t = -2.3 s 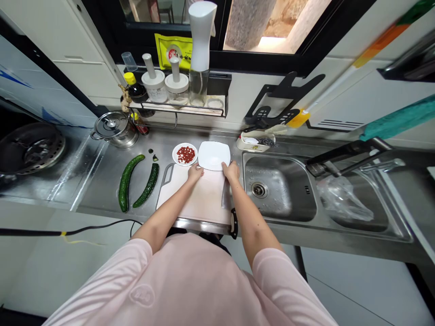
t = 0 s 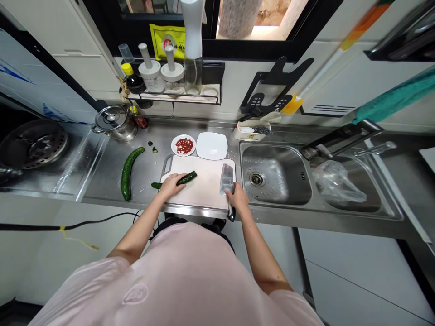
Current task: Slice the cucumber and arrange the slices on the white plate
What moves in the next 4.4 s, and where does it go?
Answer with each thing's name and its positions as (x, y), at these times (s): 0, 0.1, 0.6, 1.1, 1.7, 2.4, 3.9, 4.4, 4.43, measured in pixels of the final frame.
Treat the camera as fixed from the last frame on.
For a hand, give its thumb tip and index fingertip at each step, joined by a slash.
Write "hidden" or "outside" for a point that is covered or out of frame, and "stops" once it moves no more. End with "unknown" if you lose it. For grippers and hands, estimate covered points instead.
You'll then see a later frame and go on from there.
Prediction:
kitchen knife with black handle: (228, 187) (228, 186) (227, 186) (214, 179) (202, 181) (200, 181) (197, 178) (200, 184) (200, 184)
left hand: (184, 185)/(187, 174) (185, 187)/(188, 176) (184, 189)/(189, 179) (187, 190)/(190, 179) (194, 185)/(197, 179) stops
right hand: (227, 191)/(234, 183) (227, 191)/(234, 183) (228, 188)/(229, 188) (216, 186)/(218, 185) (208, 191)/(208, 190) (206, 193)/(206, 191) (204, 189)/(203, 188) (206, 194)/(207, 193) (206, 194)/(206, 193)

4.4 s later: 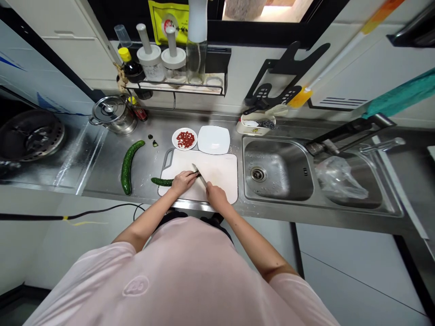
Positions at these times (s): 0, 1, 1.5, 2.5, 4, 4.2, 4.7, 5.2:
kitchen knife with black handle: (202, 178) (202, 179) (197, 171) (202, 179) (199, 174) (197, 171) (200, 175) (202, 178)
right hand: (208, 189)/(208, 188) (208, 189)/(208, 188) (205, 182)/(203, 180) (209, 190)/(208, 188) (208, 185)/(205, 183) (204, 181)/(202, 179) (208, 186)/(206, 185) (210, 189)/(208, 188)

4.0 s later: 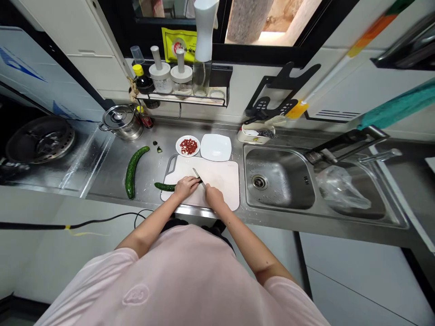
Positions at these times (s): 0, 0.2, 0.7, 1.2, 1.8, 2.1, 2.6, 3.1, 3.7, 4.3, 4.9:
kitchen knife with black handle: (201, 180) (199, 176) (202, 181) (204, 184) (200, 177) (203, 183) (206, 188) (211, 186) (217, 185) (217, 186) (220, 186)
cucumber slice: hidden hidden hidden hidden hidden hidden hidden (204, 178) (203, 177) (194, 170) (182, 160)
left hand: (198, 184)/(200, 180) (198, 184)/(200, 180) (198, 184)/(200, 180) (198, 184)/(201, 180) (198, 184)/(200, 180) (198, 185)/(201, 180) (198, 184)/(201, 180) (199, 184)/(199, 176) (199, 176)/(199, 171) (194, 170)/(192, 169) (181, 161)/(180, 160)
right hand: (210, 191)/(207, 189) (206, 187)/(204, 185) (210, 192)/(208, 191) (212, 195)/(209, 194) (208, 188)/(205, 185) (210, 193)/(208, 191) (214, 200)/(212, 197) (219, 194)/(218, 193) (223, 189)/(222, 182) (224, 191)/(224, 185) (228, 194)/(228, 187)

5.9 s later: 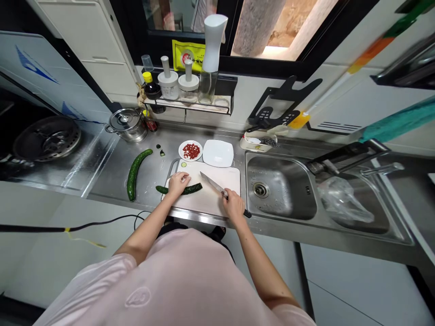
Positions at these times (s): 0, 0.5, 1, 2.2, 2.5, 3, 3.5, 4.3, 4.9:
kitchen knife with black handle: (219, 188) (212, 185) (206, 187) (209, 195) (208, 193) (205, 189) (203, 183) (201, 182) (203, 187)
left hand: (189, 178)/(188, 176) (198, 189)/(199, 187) stops
right hand: (225, 196)/(225, 190) (215, 194)/(216, 191) (210, 196)/(211, 196) (216, 206)/(214, 205) (215, 204)/(213, 203) (212, 199)/(211, 198) (209, 195)/(208, 194) (208, 194)/(207, 192) (210, 197)/(209, 196)

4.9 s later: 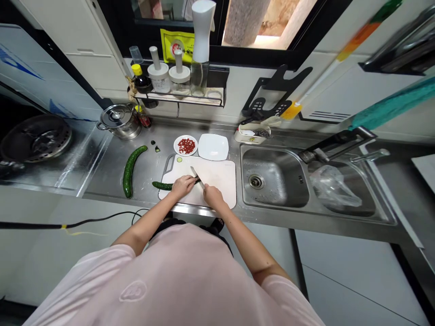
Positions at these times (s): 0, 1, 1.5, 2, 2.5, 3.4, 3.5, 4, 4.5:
right hand: (207, 190)/(205, 189) (204, 187)/(203, 186) (206, 191)/(206, 190) (205, 190)/(205, 189) (206, 190)/(205, 189) (203, 185)/(201, 184) (203, 185)/(201, 184) (208, 194)/(207, 193) (201, 183)/(201, 183)

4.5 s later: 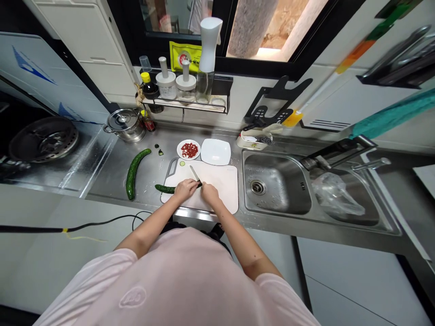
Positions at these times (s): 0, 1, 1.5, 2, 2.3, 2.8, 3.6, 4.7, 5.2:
kitchen knife with black handle: (198, 178) (202, 186) (198, 179) (198, 178) (199, 180) (204, 187) (198, 179) (205, 189) (212, 186)
right hand: (203, 187)/(203, 187) (210, 197)/(208, 196) (206, 190)/(204, 189) (204, 189)/(203, 187) (206, 191)/(205, 190) (210, 197)/(208, 196) (205, 189)/(203, 188) (211, 198)/(211, 198) (219, 195)/(218, 193)

